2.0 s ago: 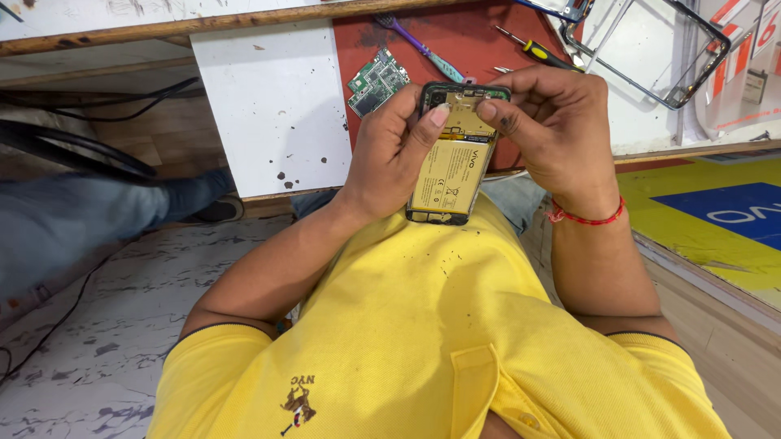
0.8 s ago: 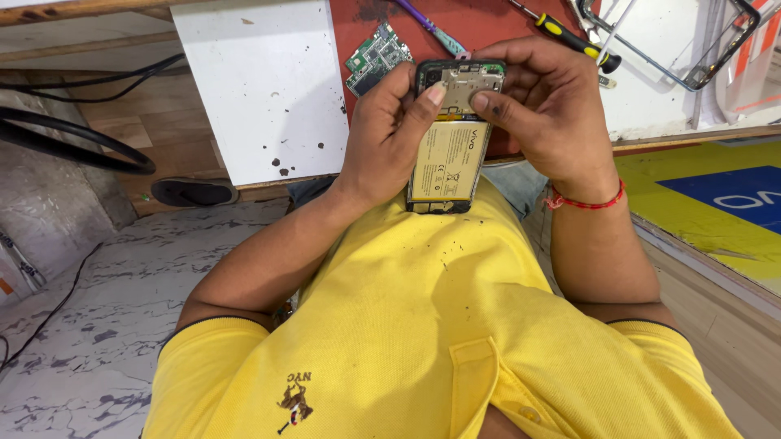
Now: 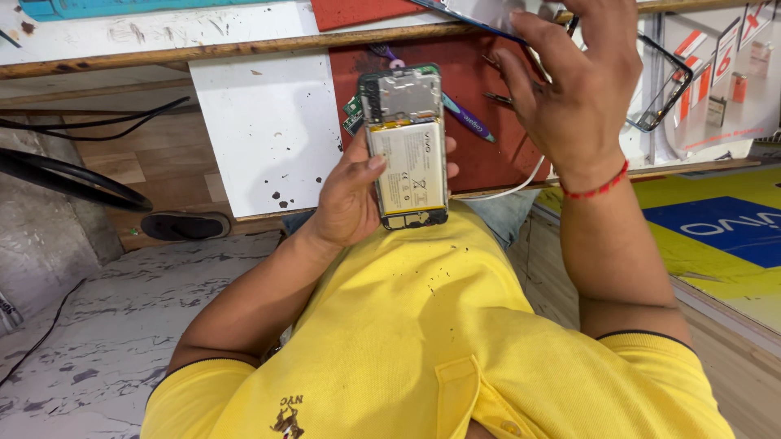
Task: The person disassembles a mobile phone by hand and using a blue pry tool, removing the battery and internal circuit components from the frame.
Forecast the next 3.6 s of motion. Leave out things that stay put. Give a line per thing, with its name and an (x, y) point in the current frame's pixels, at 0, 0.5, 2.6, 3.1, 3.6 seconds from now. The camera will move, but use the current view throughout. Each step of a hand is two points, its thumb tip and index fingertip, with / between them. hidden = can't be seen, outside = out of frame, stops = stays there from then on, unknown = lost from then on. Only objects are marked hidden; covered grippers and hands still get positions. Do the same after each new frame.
opened Vivo phone with exposed battery: (408, 146) (361, 121) (396, 20) stops
blue phone frame with metal plate: (482, 15) outside (481, 150) (481, 148) (484, 143)
left hand: (384, 158)/(417, 107) (323, 123)/(385, 82) unknown
right hand: (509, 55)/(525, 32) (539, 25)/(537, 7) (528, 171)/(542, 186) (528, 168)/(542, 180) (529, 161)/(540, 177)

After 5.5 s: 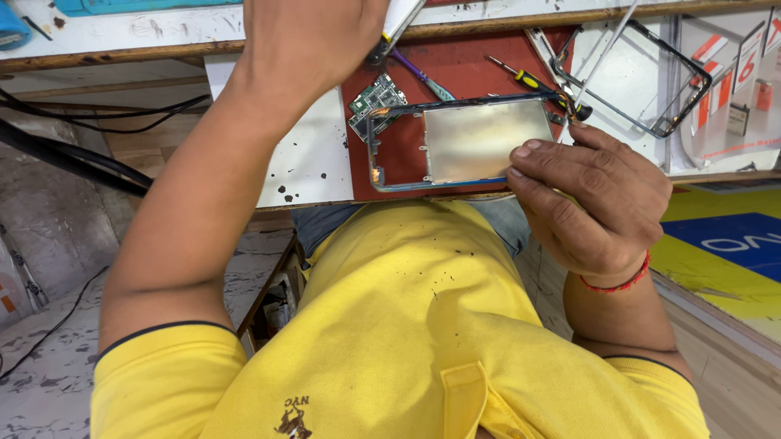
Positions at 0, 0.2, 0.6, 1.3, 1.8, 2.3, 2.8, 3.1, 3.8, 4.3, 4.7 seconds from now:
opened Vivo phone with exposed battery: (400, 17) (400, 17) (398, 30) (395, 44) (423, 61) (429, 69) (421, 88) (422, 87) (441, 72) (439, 92) (459, 146)
blue phone frame with metal plate: (469, 143) (485, 135) (499, 130) (471, 172) (460, 101) (463, 71) (481, 70) (490, 66) (457, 72) (444, 93) (459, 146)
right hand: (508, 165)/(517, 173) (528, 152)/(535, 167) (545, 143)/(554, 157) (539, 170)/(557, 168) (507, 136)/(514, 125) (502, 104)/(498, 99) (511, 100)/(498, 96) (516, 96)/(499, 84) (500, 105)/(507, 94) (485, 116)/(493, 108) (508, 79)/(492, 66)

